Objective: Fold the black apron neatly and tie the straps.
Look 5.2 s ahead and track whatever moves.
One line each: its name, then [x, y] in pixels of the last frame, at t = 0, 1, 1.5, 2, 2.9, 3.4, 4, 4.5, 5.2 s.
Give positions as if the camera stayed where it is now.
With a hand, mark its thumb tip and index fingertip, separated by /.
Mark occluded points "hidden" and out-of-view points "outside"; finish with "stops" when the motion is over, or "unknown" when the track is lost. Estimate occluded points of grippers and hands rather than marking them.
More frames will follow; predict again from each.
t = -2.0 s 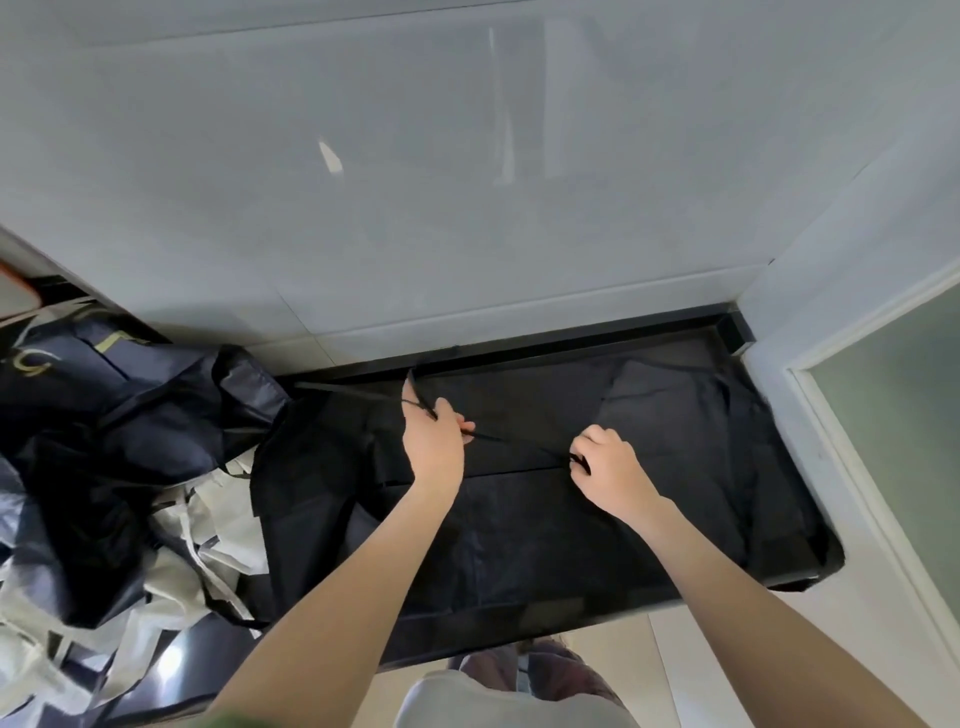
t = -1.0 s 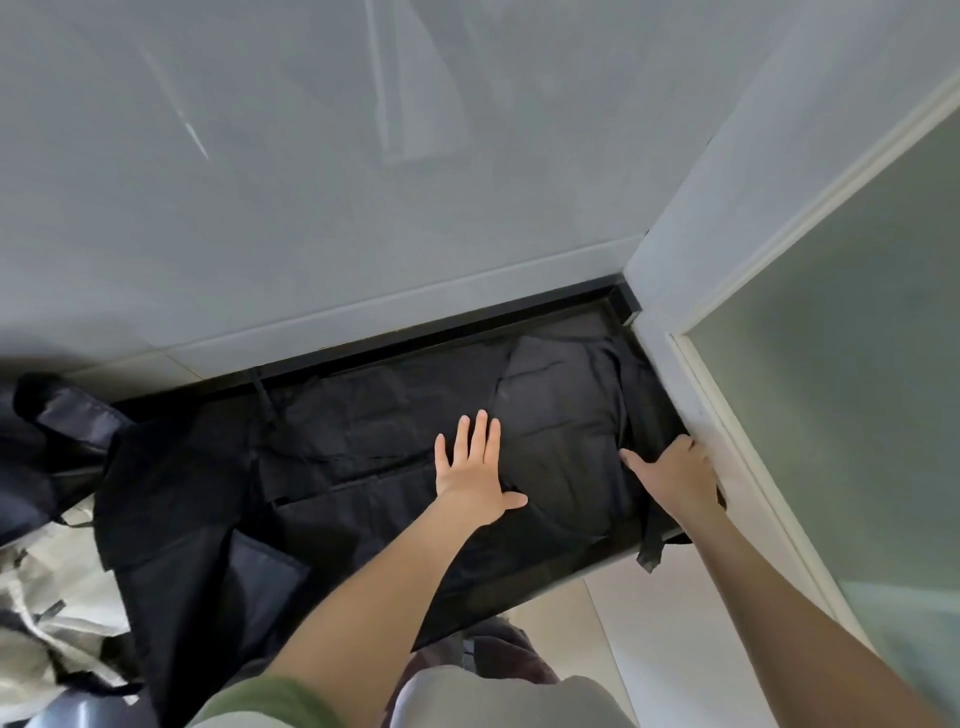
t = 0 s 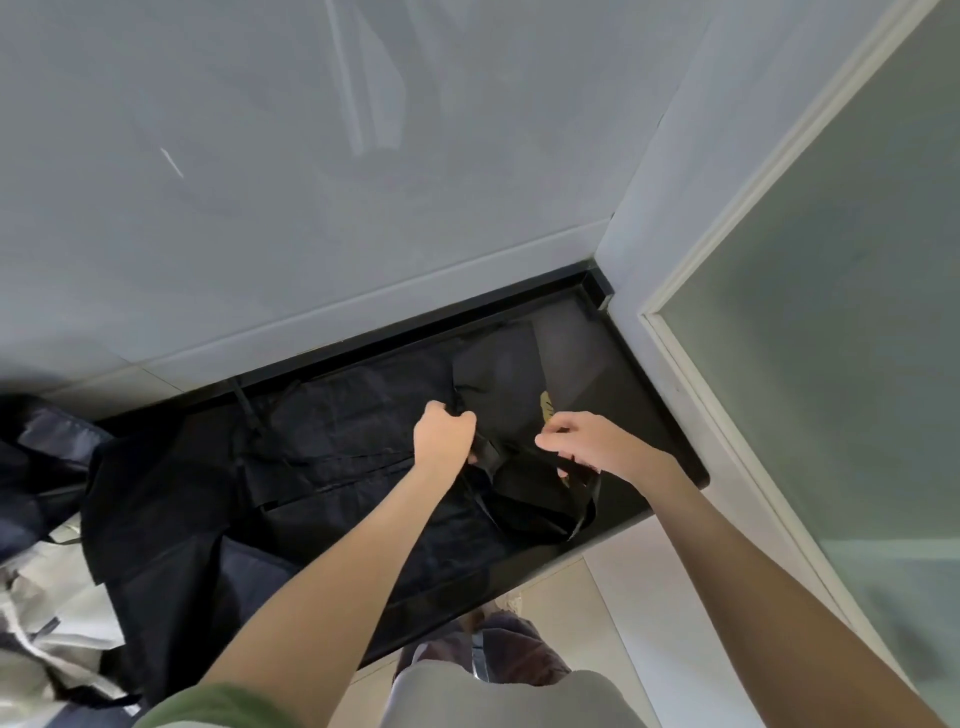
black apron with gold cutlery print: [375, 477] [359, 499] [357, 496] [360, 490] [357, 494] [351, 498] [353, 498] [352, 498] [384, 481]
left hand: [463, 414]/[451, 415] [348, 424]/[334, 419] [437, 523]/[416, 512] [385, 541]/[378, 522] [405, 523]/[376, 418] [398, 528]/[347, 427] [473, 492]/[446, 404] [465, 494]/[460, 415] [498, 455]/[489, 392]
right hand: [536, 436]/[541, 444] [474, 488]/[464, 437] [488, 499]/[479, 424] [508, 486]/[496, 420] [417, 468]/[428, 466] [505, 379]/[505, 366] [549, 453]/[563, 416] [477, 482]/[481, 469] [524, 462]/[530, 412]

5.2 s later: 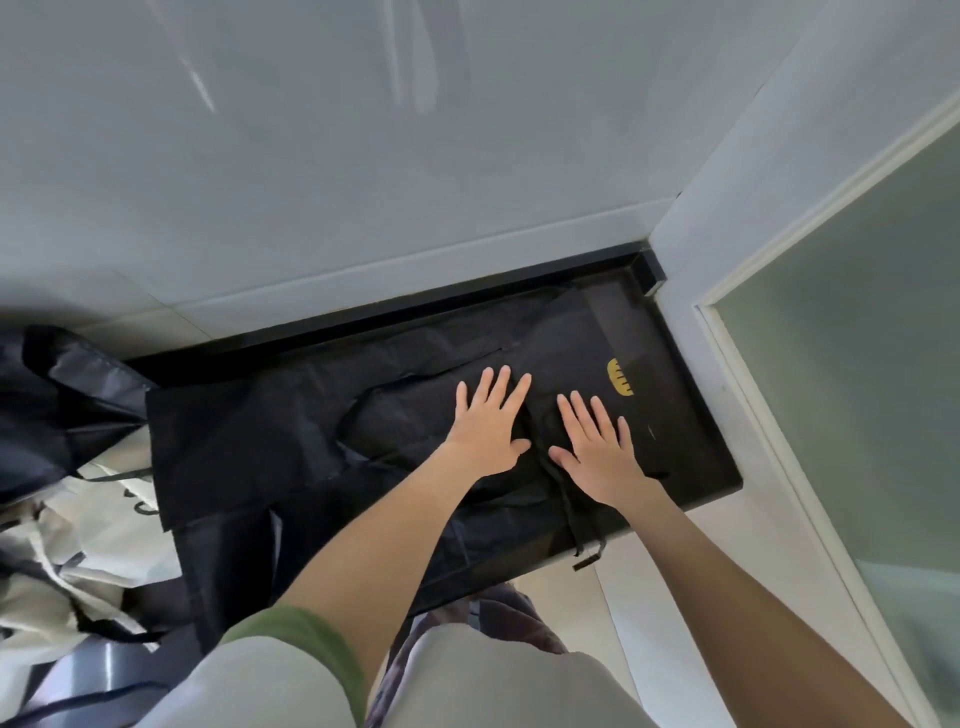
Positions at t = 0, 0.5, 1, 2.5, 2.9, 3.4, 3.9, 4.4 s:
black apron with gold cutlery print: [408, 450] [417, 454] [415, 468] [451, 435] [468, 406] [458, 446] [470, 448] [495, 398]
left hand: [527, 436]/[524, 371] [395, 380]/[375, 339] [390, 383]/[391, 369] [348, 362]/[364, 338] [421, 417]/[408, 388] [347, 400]/[317, 374] [320, 455]/[287, 464] [297, 345]/[293, 392]
right hand: [552, 446]/[563, 395] [526, 379]/[522, 355] [486, 357]/[449, 308] [551, 349]/[553, 308] [596, 361]/[566, 319] [495, 397]/[483, 391] [417, 424]/[423, 424] [468, 379]/[475, 349]

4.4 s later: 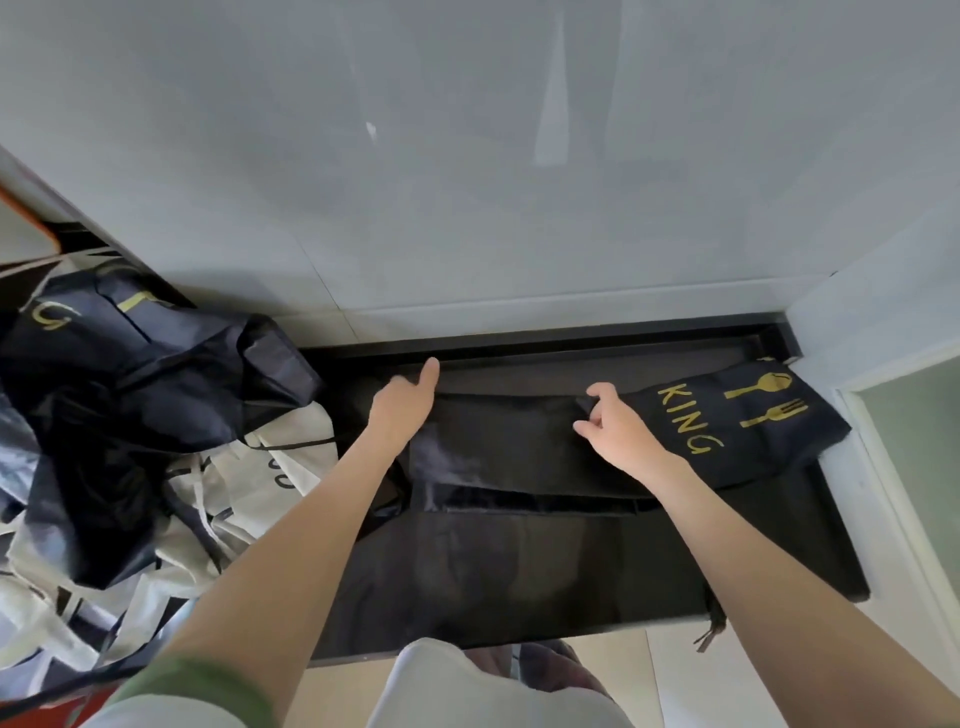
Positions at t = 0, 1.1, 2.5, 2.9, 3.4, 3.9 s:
black apron with gold cutlery print: [607, 446] [583, 440] [549, 458] [566, 437] [567, 422] [569, 424]
left hand: [434, 361]/[420, 402] [372, 372]/[376, 403] [652, 471]/[649, 439] [674, 452]/[678, 408] [579, 450]/[590, 407] [571, 377]/[583, 344]
right hand: [580, 421]/[589, 392] [541, 460]/[548, 413] [744, 433]/[760, 425] [693, 441]/[707, 386] [662, 457]/[659, 410] [672, 449]/[700, 428]

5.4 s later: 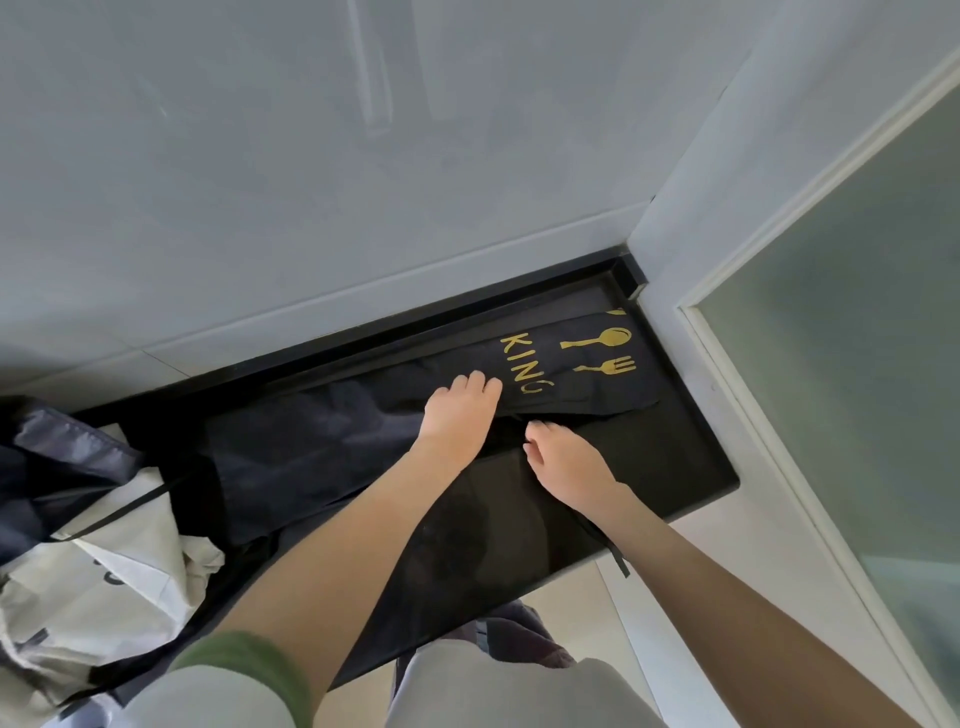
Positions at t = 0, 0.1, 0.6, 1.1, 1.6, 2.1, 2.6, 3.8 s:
black apron with gold cutlery print: [442, 408] [440, 409] [450, 418] [472, 410] [476, 414] [480, 412] [491, 409] [503, 406]
left hand: [480, 406]/[490, 377] [483, 410]/[500, 374] [486, 462]/[491, 416] [405, 457]/[388, 410] [282, 457]/[240, 431] [306, 423]/[305, 423] [323, 433]/[336, 391] [341, 423]/[340, 423]
right hand: [526, 440]/[528, 435] [527, 439]/[530, 437] [525, 439]/[519, 396] [511, 407]/[508, 377] [399, 432]/[393, 386] [304, 424]/[296, 427] [368, 419]/[371, 431] [360, 435]/[367, 412]

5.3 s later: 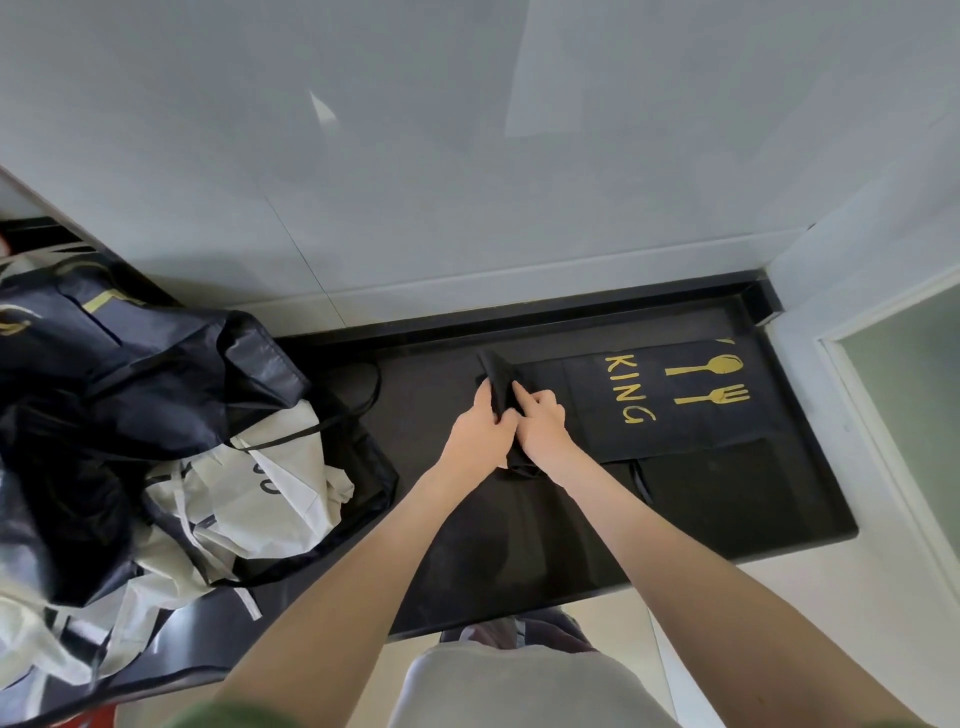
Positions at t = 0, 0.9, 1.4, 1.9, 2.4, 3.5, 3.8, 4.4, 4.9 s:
black apron with gold cutlery print: [622, 405] [637, 401] [633, 404] [634, 408] [632, 422] [597, 392] [597, 394] [507, 475] [526, 450]
left hand: [510, 405]/[489, 373] [542, 412]/[552, 370] [542, 415]/[549, 374] [530, 391]/[518, 371] [564, 415]/[568, 379] [572, 439]/[577, 394] [574, 430]/[572, 384] [549, 492]/[517, 475] [514, 495]/[505, 454]
right hand: [508, 404]/[513, 385] [553, 396]/[566, 382] [556, 423]/[564, 382] [544, 395]/[557, 363] [577, 394]/[589, 388] [594, 476]/[613, 475] [599, 472]/[607, 482] [600, 512]/[559, 469] [605, 486]/[572, 471]

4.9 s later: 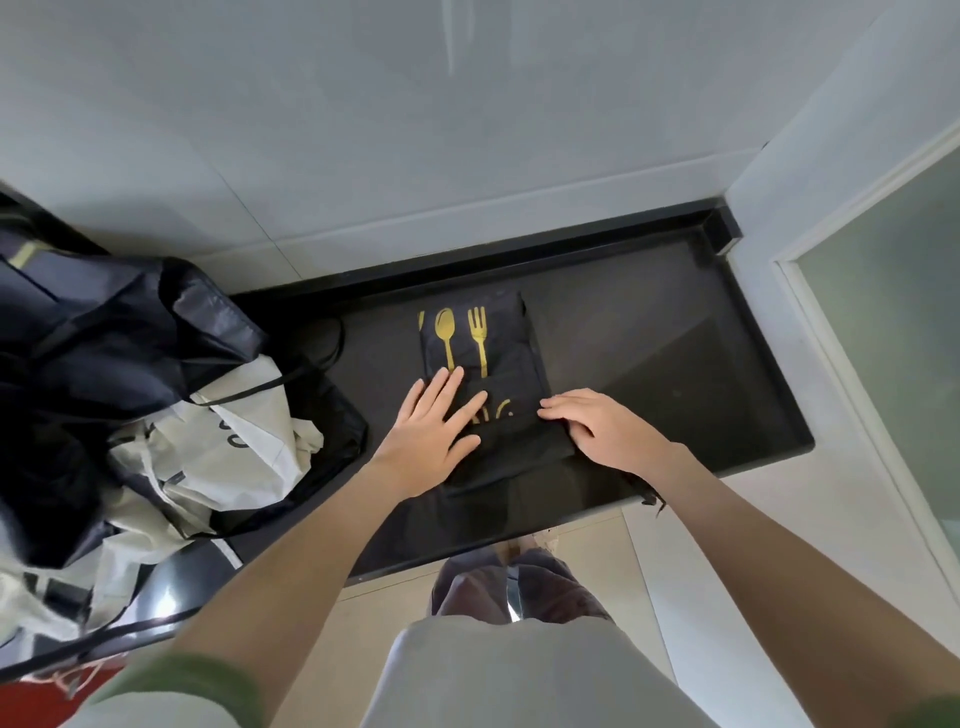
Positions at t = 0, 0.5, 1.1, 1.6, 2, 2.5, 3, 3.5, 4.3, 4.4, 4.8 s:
black apron with gold cutlery print: [492, 390] [497, 401] [499, 399] [497, 405] [504, 399] [506, 399] [504, 395] [511, 371] stops
left hand: [481, 432]/[473, 396] [492, 462]/[503, 381] [509, 411]/[510, 350] [504, 338]/[489, 298] [497, 331]/[480, 291] [517, 382]/[518, 370] [476, 497]/[502, 424] [475, 408]/[473, 401] [472, 387]/[459, 334] [493, 380]/[486, 328] [513, 369]/[504, 329]
right hand: [571, 420]/[540, 409] [508, 335]/[529, 329] [522, 301]/[540, 303] [523, 340]/[537, 345] [569, 358]/[580, 380] [567, 396]/[545, 386] [542, 481]/[510, 428] [555, 419]/[551, 400] [555, 388]/[571, 361] [554, 388]/[569, 359] [554, 329]/[557, 346]

